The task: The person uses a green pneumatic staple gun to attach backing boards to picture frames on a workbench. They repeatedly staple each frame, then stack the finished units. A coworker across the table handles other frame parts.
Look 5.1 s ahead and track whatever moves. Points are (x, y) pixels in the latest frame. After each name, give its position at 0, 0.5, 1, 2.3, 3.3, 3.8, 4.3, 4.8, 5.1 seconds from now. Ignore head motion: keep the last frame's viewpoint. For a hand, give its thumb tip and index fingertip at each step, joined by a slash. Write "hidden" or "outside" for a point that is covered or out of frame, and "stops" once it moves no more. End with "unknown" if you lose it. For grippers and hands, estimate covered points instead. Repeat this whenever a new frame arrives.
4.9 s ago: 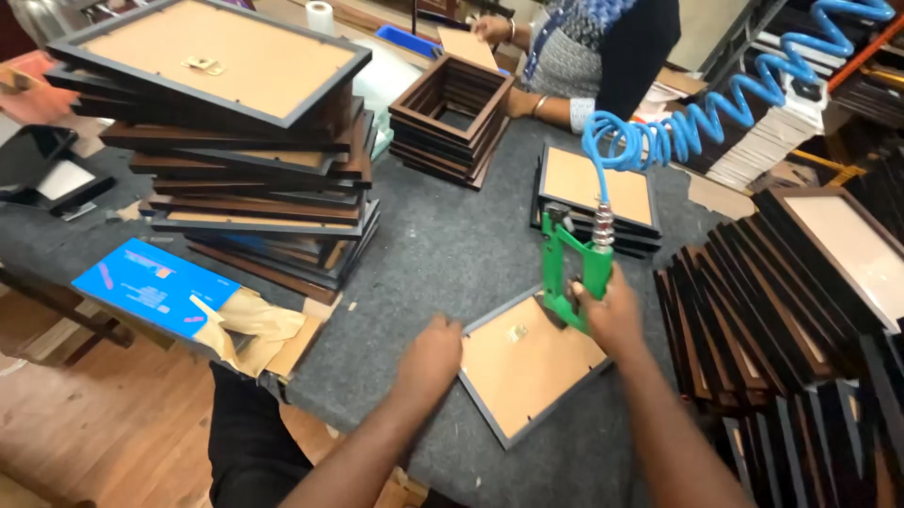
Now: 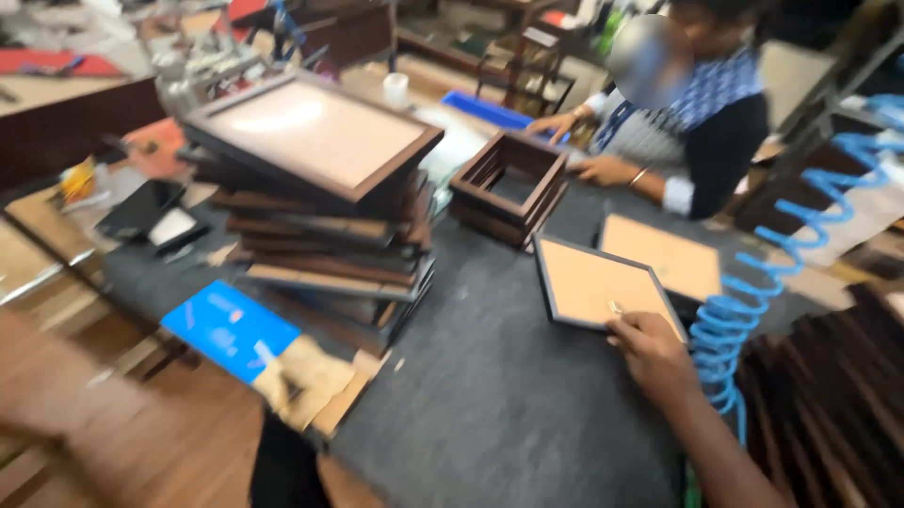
green pneumatic staple gun: hidden outside outside (553, 407) (563, 402) (609, 377) (566, 409) (590, 363) (585, 369)
picture frame with backing board: (607, 289) (581, 493) (566, 485) (553, 490) (576, 460) (574, 467) (569, 487) (576, 475) (571, 459)
right hand: (613, 341)/(607, 324) outside/(681, 506) outside (557, 425)/(568, 399) (561, 428)/(581, 412) (606, 393)/(630, 374) (563, 437)/(583, 420) (583, 381)/(608, 369) (581, 390)/(604, 369)

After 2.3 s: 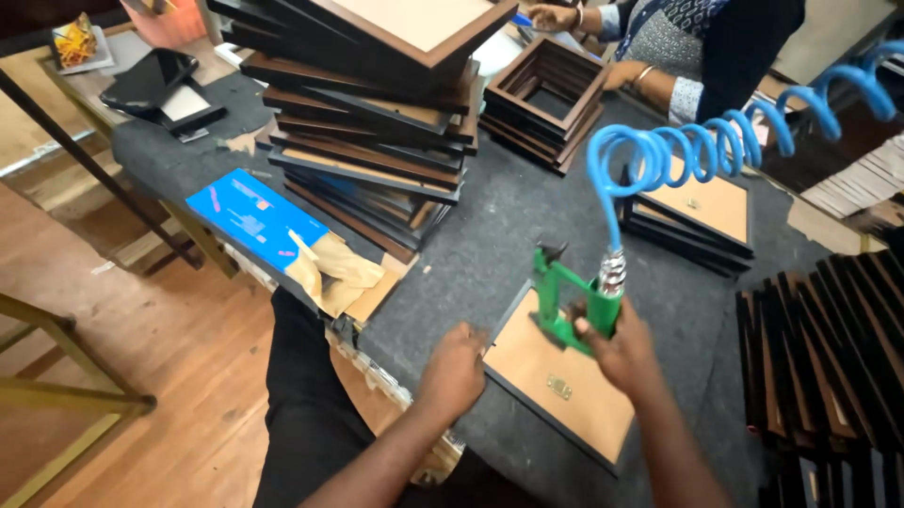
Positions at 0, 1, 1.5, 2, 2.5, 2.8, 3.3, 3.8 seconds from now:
green pneumatic staple gun: (576, 301) (590, 293) (633, 278) (591, 300) (617, 264) (612, 268) (580, 302) (631, 259)
picture frame with backing board: (565, 374) (586, 354) (582, 361) (578, 375) (584, 367) (579, 355) (587, 353) (576, 347)
left hand: (472, 354)/(491, 334) (506, 314)/(515, 301) (515, 337)/(516, 324) (517, 303)/(518, 284) (526, 299)/(526, 292) (514, 300)/(513, 296) (514, 317)/(515, 304) (503, 315)/(509, 305)
right hand: (575, 320)/(587, 299) (580, 321)/(601, 309) (624, 296)/(649, 281) (581, 329)/(602, 316) (603, 285)/(629, 275) (602, 291)/(626, 274) (573, 331)/(592, 316) (622, 278)/(645, 269)

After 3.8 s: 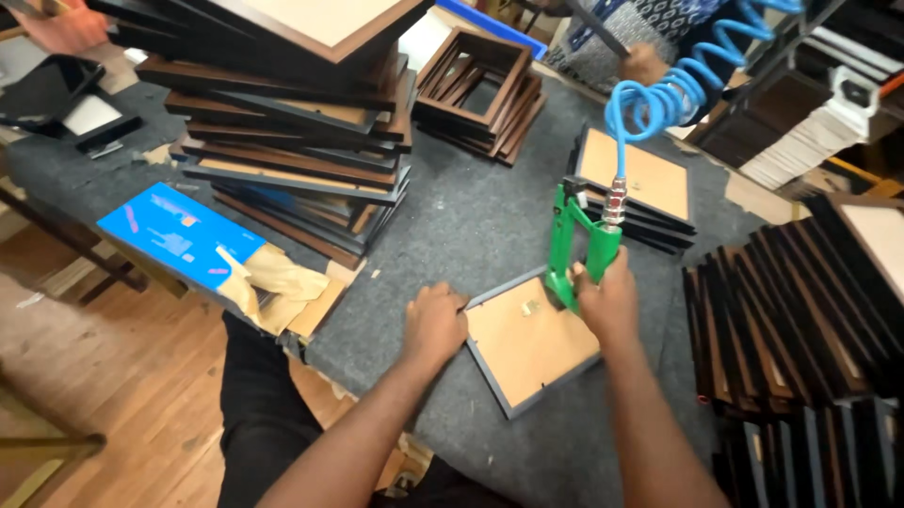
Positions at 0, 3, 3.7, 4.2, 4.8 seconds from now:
green pneumatic staple gun: (582, 247) (644, 372) (653, 396) (665, 427) (653, 430)
picture frame with backing board: (537, 339) outside stops
picture frame with backing board: (636, 176) (636, 176) (625, 190) (529, 338) (532, 360)
left hand: (462, 312)/(467, 302) (471, 317)/(474, 302) (445, 377)/(437, 371) (429, 340)/(428, 327) (456, 326)/(453, 312)
right hand: (576, 266)/(598, 255) (660, 365)/(664, 356) (586, 231)/(576, 216) (478, 383)/(476, 357) (667, 444)/(675, 445)

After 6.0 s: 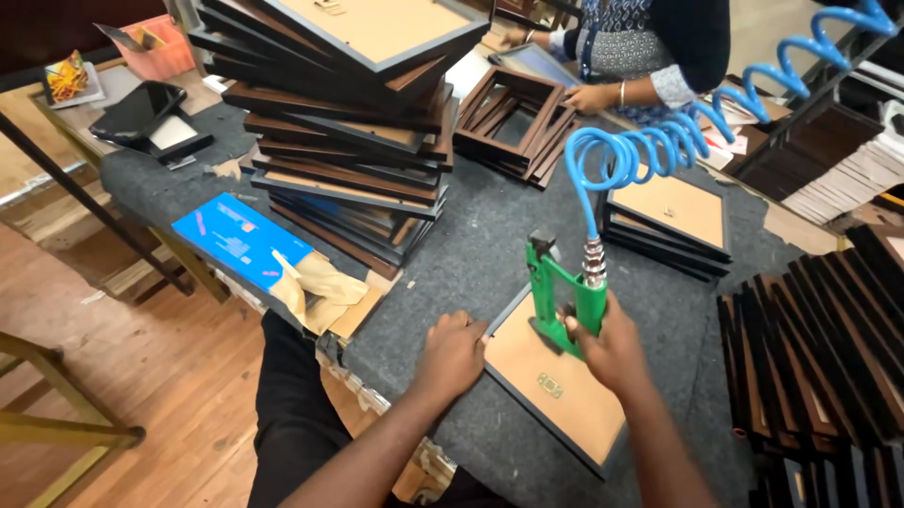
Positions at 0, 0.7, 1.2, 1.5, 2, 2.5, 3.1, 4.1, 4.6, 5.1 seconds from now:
green pneumatic staple gun: (566, 296) (580, 333) (595, 281) (596, 262) (595, 365) (527, 408) (461, 393) (392, 417) (390, 420) (385, 414)
picture frame with backing board: (558, 378) (566, 351) (560, 357) (565, 352) (549, 341) stops
left hand: (477, 339)/(489, 327) (496, 346)/(493, 317) (493, 333)/(501, 323) (495, 332)/(494, 328) (558, 412)/(550, 379) (469, 420)/(459, 382) (391, 409)/(390, 378) (376, 423)/(375, 391) (372, 424)/(375, 394) (368, 419)/(372, 388)
right hand: (568, 320)/(582, 291) (577, 355)/(593, 332) (595, 309)/(614, 291) (594, 285)/(605, 266) (603, 385)/(615, 364) (623, 403)/(604, 442) (677, 365)/(674, 379) (319, 309)/(311, 303) (317, 308)/(303, 298) (324, 309)/(309, 305)

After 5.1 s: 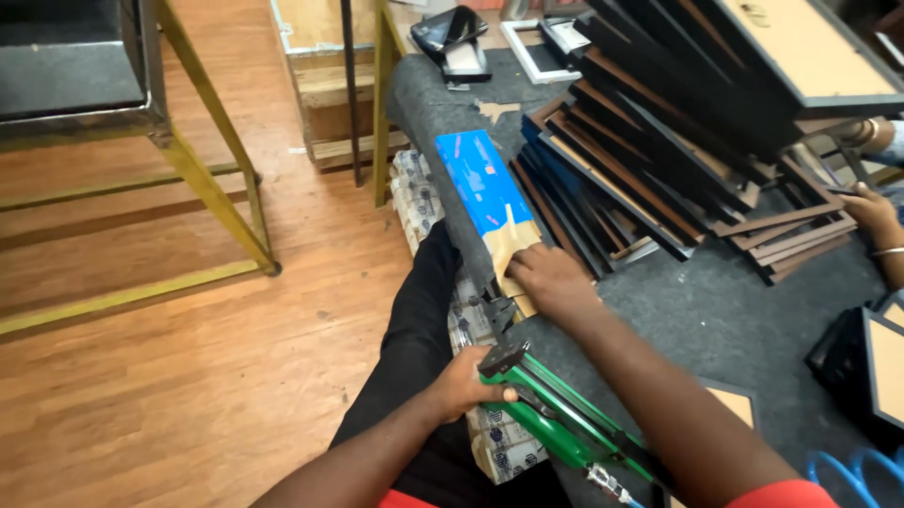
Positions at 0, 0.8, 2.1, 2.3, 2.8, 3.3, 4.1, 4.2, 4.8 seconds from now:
green pneumatic staple gun: (557, 415) (560, 411) (570, 414) (585, 401) (681, 422) (684, 460) (689, 461) (685, 459) (680, 435)
strip of staples: hidden hidden (604, 256) (681, 312) (756, 449) (732, 458) (731, 449) (729, 449) hidden
left hand: (514, 400)/(523, 374) (518, 393)/(525, 368) (529, 397)/(537, 374) (550, 384)/(556, 356) (660, 407)/(661, 377) (663, 454)/(668, 418) (671, 450)/(676, 425) (668, 448)/(673, 423) (658, 411)/(662, 387)
right hand: (521, 280)/(510, 269) (524, 281)/(517, 273) (609, 240)/(602, 229) (681, 319)/(674, 292) (766, 478)/(772, 455) (758, 492)/(754, 468) outside/(752, 469) outside/(756, 472) outside

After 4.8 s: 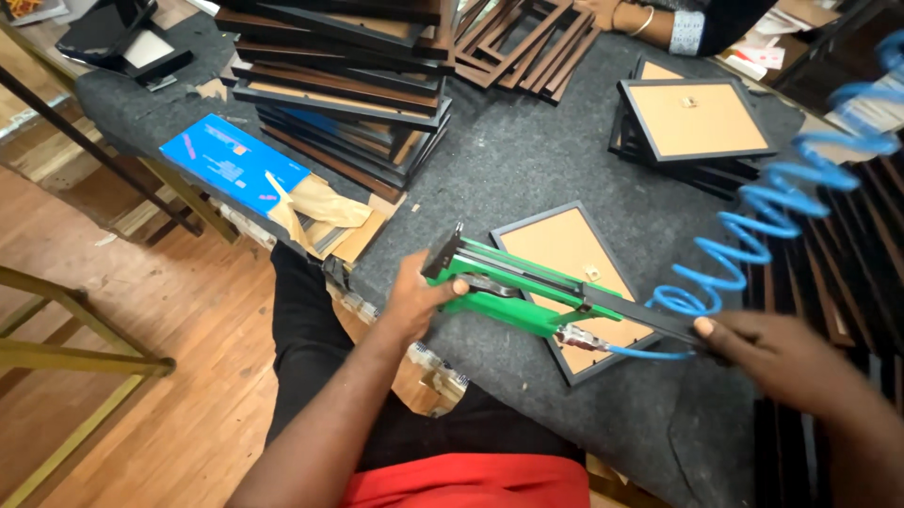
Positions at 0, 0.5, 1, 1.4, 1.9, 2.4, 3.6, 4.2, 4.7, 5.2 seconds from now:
green pneumatic staple gun: (508, 286) (522, 310) (535, 317) (537, 317) (521, 301) (507, 276) (629, 260) (564, 244) (599, 220) (608, 243)
picture frame with backing board: (576, 289) (576, 289) (576, 289) (576, 289) (576, 289) (576, 289) (565, 301) (574, 310) (575, 311) (562, 285)
left hand: (465, 284)/(469, 260) (484, 296)/(487, 265) (501, 302)/(503, 280) (505, 303)/(507, 275) (480, 292)/(482, 270) (462, 271)/(462, 260) (515, 256)/(517, 253) (495, 256)/(498, 249) (533, 246)/(524, 238) (501, 271)/(500, 235)
right hand: (703, 329)/(701, 337) (632, 348)/(623, 401) (619, 333)/(599, 373) (620, 333)/(592, 366) (617, 325)/(592, 343) (712, 315)/(679, 306) (638, 281)/(659, 263) (570, 261)/(579, 245) (602, 235)/(620, 223) (613, 255)/(624, 245)

